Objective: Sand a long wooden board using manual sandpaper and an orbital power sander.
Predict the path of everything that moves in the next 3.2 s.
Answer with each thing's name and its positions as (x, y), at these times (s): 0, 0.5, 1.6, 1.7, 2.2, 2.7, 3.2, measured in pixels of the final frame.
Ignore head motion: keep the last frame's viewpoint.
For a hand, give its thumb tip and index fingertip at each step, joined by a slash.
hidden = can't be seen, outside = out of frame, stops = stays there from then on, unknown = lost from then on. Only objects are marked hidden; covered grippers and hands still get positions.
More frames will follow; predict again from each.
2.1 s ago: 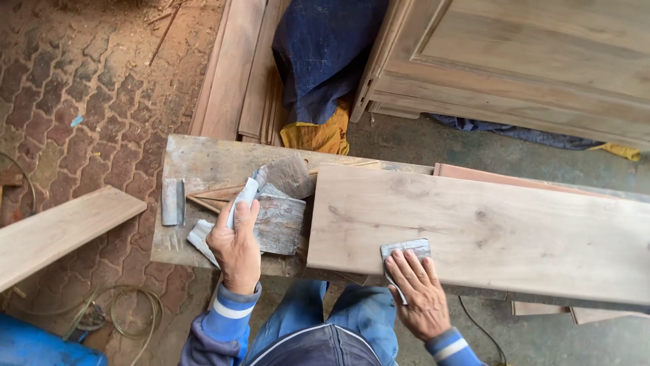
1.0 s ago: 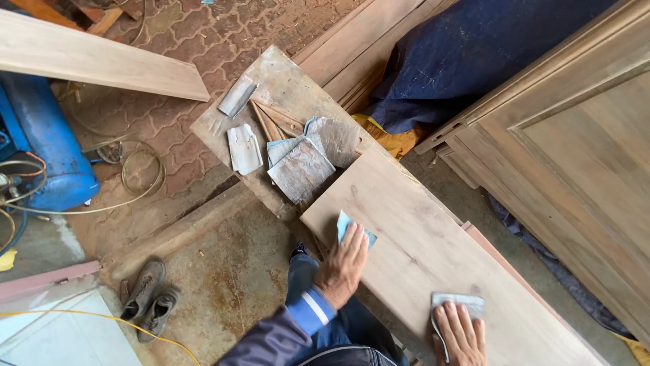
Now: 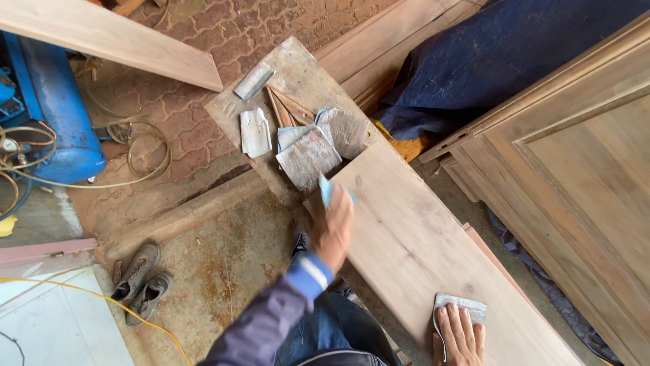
blue sandpaper piece: (334, 193) (361, 221) (229, 166) (247, 155) (269, 152) (254, 154) (284, 172)
grey folded sandpaper: (459, 311) (459, 311) (321, 200) (320, 196) (344, 179) (360, 195) (378, 160)
left hand: (335, 207)/(344, 186) (365, 232)/(369, 219) (243, 177)/(244, 163) (259, 169)/(260, 155) (278, 167)/(282, 153) (265, 168)/(268, 152) (293, 186)/(298, 171)
right hand: (436, 333)/(443, 310) (436, 331)/(445, 308) (320, 240)/(308, 206) (326, 240)/(313, 203) (327, 208)/(333, 178) (339, 222)/(347, 193) (353, 185)/(372, 158)

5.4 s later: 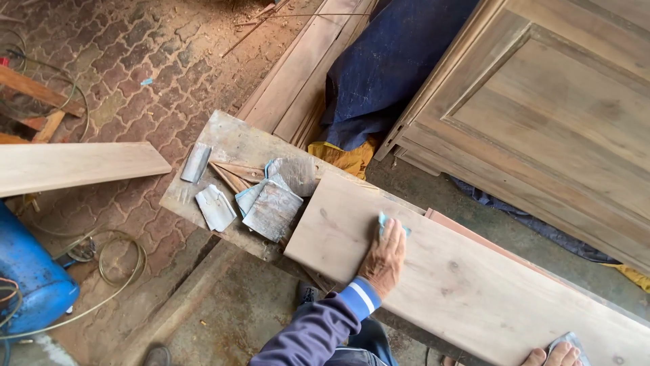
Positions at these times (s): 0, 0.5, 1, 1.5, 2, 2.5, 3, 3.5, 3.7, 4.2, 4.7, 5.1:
blue sandpaper piece: (391, 227) (383, 235) (298, 229) (215, 229) (293, 205) (322, 217) (313, 214) (306, 210) (300, 208) (328, 220) (329, 214) (366, 223)
grey folded sandpaper: hidden hidden hidden (332, 258) (339, 249) (478, 313) (574, 348) (639, 341) (480, 272) (490, 263) (601, 332) (501, 319)
left hand: (385, 235)/(389, 219) (377, 244)/(380, 228) (306, 247)/(306, 227) (235, 239)/(228, 221) (307, 227)/(307, 207) (334, 240)/(339, 221) unknown

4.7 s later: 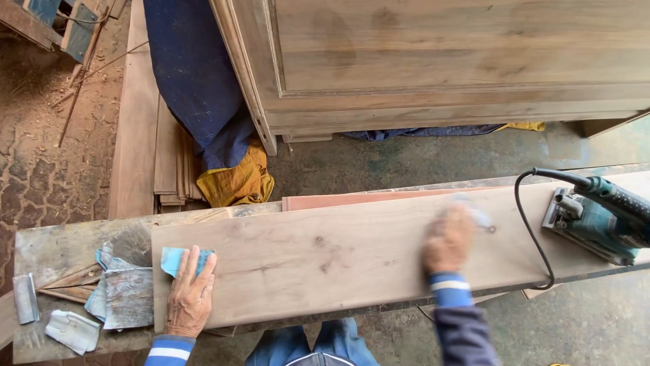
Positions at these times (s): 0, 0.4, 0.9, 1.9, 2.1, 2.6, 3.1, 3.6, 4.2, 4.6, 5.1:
blue sandpaper piece: (187, 262) (231, 246) (368, 224) (362, 220) (379, 218) (281, 247) (274, 229) (441, 206) (396, 233) (185, 246) (184, 234)
grey folded sandpaper: (467, 213) (398, 250) (489, 240) (487, 239) (488, 238) (489, 237) (487, 238) (489, 237) (491, 240) (487, 237) (446, 241)
left hand: (210, 277)/(211, 255) (249, 270)/(251, 246) (368, 244)/(377, 220) (355, 238)/(366, 220) (384, 229)/(389, 216) (292, 252)/(294, 236) (291, 238)/(293, 218) (426, 211)/(433, 198) (376, 235)/(381, 220) (208, 250)/(201, 232) (203, 239)/(200, 225)
right hand: (424, 227)/(435, 207) (381, 275)/(376, 242) (459, 250)/(476, 231) (456, 248)/(479, 230) (456, 248)/(479, 230) (456, 248)/(478, 230) (458, 246)/(477, 230) (459, 248)/(478, 229) (462, 247)/(478, 232) (460, 242)/(476, 229) (423, 249)/(440, 231)

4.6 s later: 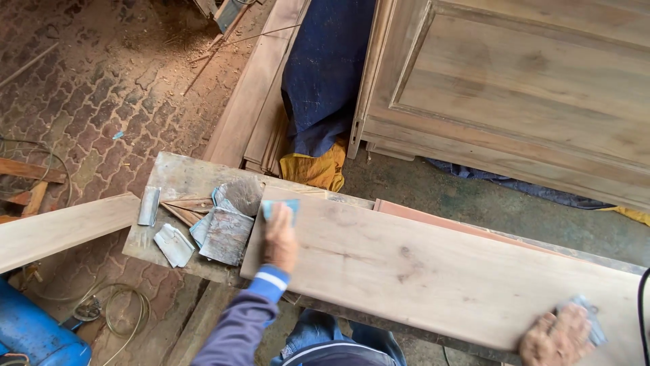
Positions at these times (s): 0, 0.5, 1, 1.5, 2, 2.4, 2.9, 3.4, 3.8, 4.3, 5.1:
blue sandpaper piece: (280, 210) (280, 199) (281, 221) (362, 231) (267, 212) (266, 208) (267, 207) (268, 208) (275, 211) (476, 337) (410, 312)
grey folded sandpaper: (580, 319) (532, 304) (535, 301) (532, 305) (429, 257) (394, 230) (507, 305) (539, 340) (553, 363) (575, 360) outside
left hand: (297, 221)/(298, 204) (293, 210)/(295, 197) (291, 238)/(294, 220) (351, 243)/(360, 225) (275, 229)/(277, 214) (275, 231)/(276, 213) (277, 223)/(278, 212) (277, 224)/(279, 213) (281, 229)/(286, 218) (445, 337)/(467, 329) (407, 328)/(425, 317)
right hand: (544, 311)/(567, 305) (502, 302)/(526, 291) (503, 300)/(528, 290) (503, 302)/(528, 290) (419, 283)/(420, 251) (398, 251)/(417, 223) (466, 291)/(496, 284) (493, 323)/(514, 317) (516, 347)/(519, 343) (552, 359)/(573, 348) outside/(604, 355)

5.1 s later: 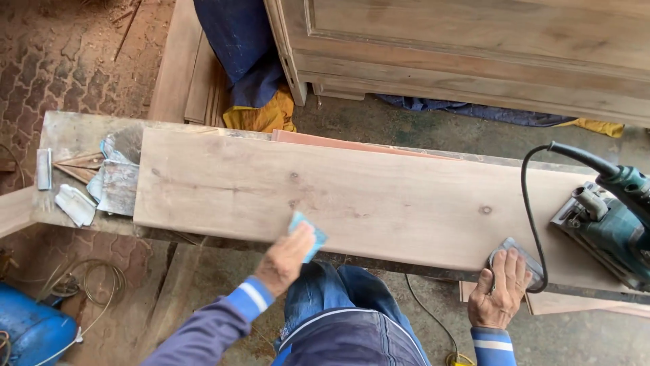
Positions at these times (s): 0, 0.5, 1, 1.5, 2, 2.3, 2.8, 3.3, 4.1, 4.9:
blue sandpaper piece: (307, 236) (322, 238) (323, 227) (291, 223) (300, 227) (419, 256) (416, 254) (435, 254) (325, 236) (212, 198)
grey folded sandpaper: (516, 261) (506, 244) (505, 245) (506, 247) (504, 246) (503, 248) (504, 247) (503, 249) (504, 248) (310, 227)
left hand: (307, 252)/(319, 238) (334, 252)/(341, 239) (338, 240)/(347, 226) (296, 237)/(305, 221) (313, 240)/(320, 228) (400, 266)/(411, 254) (395, 263)/(409, 252) (413, 260)/(424, 250) (323, 252)/(338, 240) (215, 214)/(220, 198)
right hand: (488, 267)/(501, 251) (477, 257)/(487, 238) (475, 259)/(485, 240) (476, 260)/(486, 239) (475, 260)/(486, 239) (475, 261)/(485, 240) (474, 259)/(485, 239) (474, 260)/(484, 239) (474, 260)/(485, 240) (318, 244)/(307, 225)

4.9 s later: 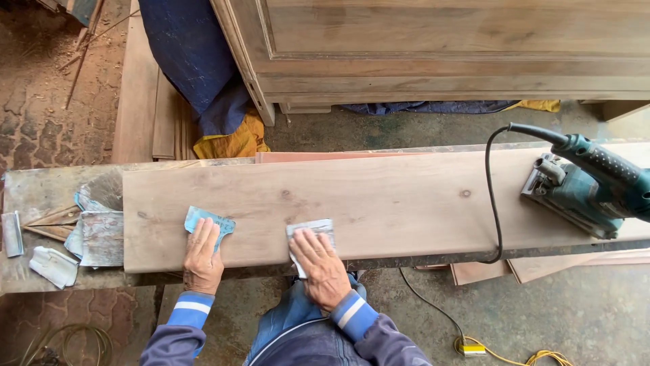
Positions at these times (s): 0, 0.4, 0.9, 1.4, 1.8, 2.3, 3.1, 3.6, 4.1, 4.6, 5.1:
blue sandpaper piece: (208, 227) (211, 224) (212, 223) (212, 225) (227, 222) (416, 230) (513, 223) (478, 248) (425, 254) (236, 265) (169, 252)
grey folded sandpaper: (311, 239) (438, 211) (500, 213) (524, 231) (510, 232) (542, 233) (554, 234) (553, 232) (553, 232) (346, 239) (304, 235)
left hand: (213, 242)/(217, 225) (215, 242)/(221, 224) (219, 239)/(222, 223) (218, 239)/(222, 223) (237, 237)/(241, 222) (413, 238)/(428, 228) (492, 228)/(507, 220) (456, 257)/(474, 244) (412, 259)/(427, 252) (228, 279)/(244, 263) (162, 269)/(175, 253)
right hand: (321, 253)/(308, 237) (404, 222)/(406, 207) (454, 213)/(459, 200) (481, 227)/(485, 217) (482, 242)/(491, 223) (515, 234)/(527, 220) (527, 236)/(542, 224) (524, 236)/(539, 224) (528, 237)/(542, 224) (347, 266)/(334, 239) (310, 258)/(297, 230)

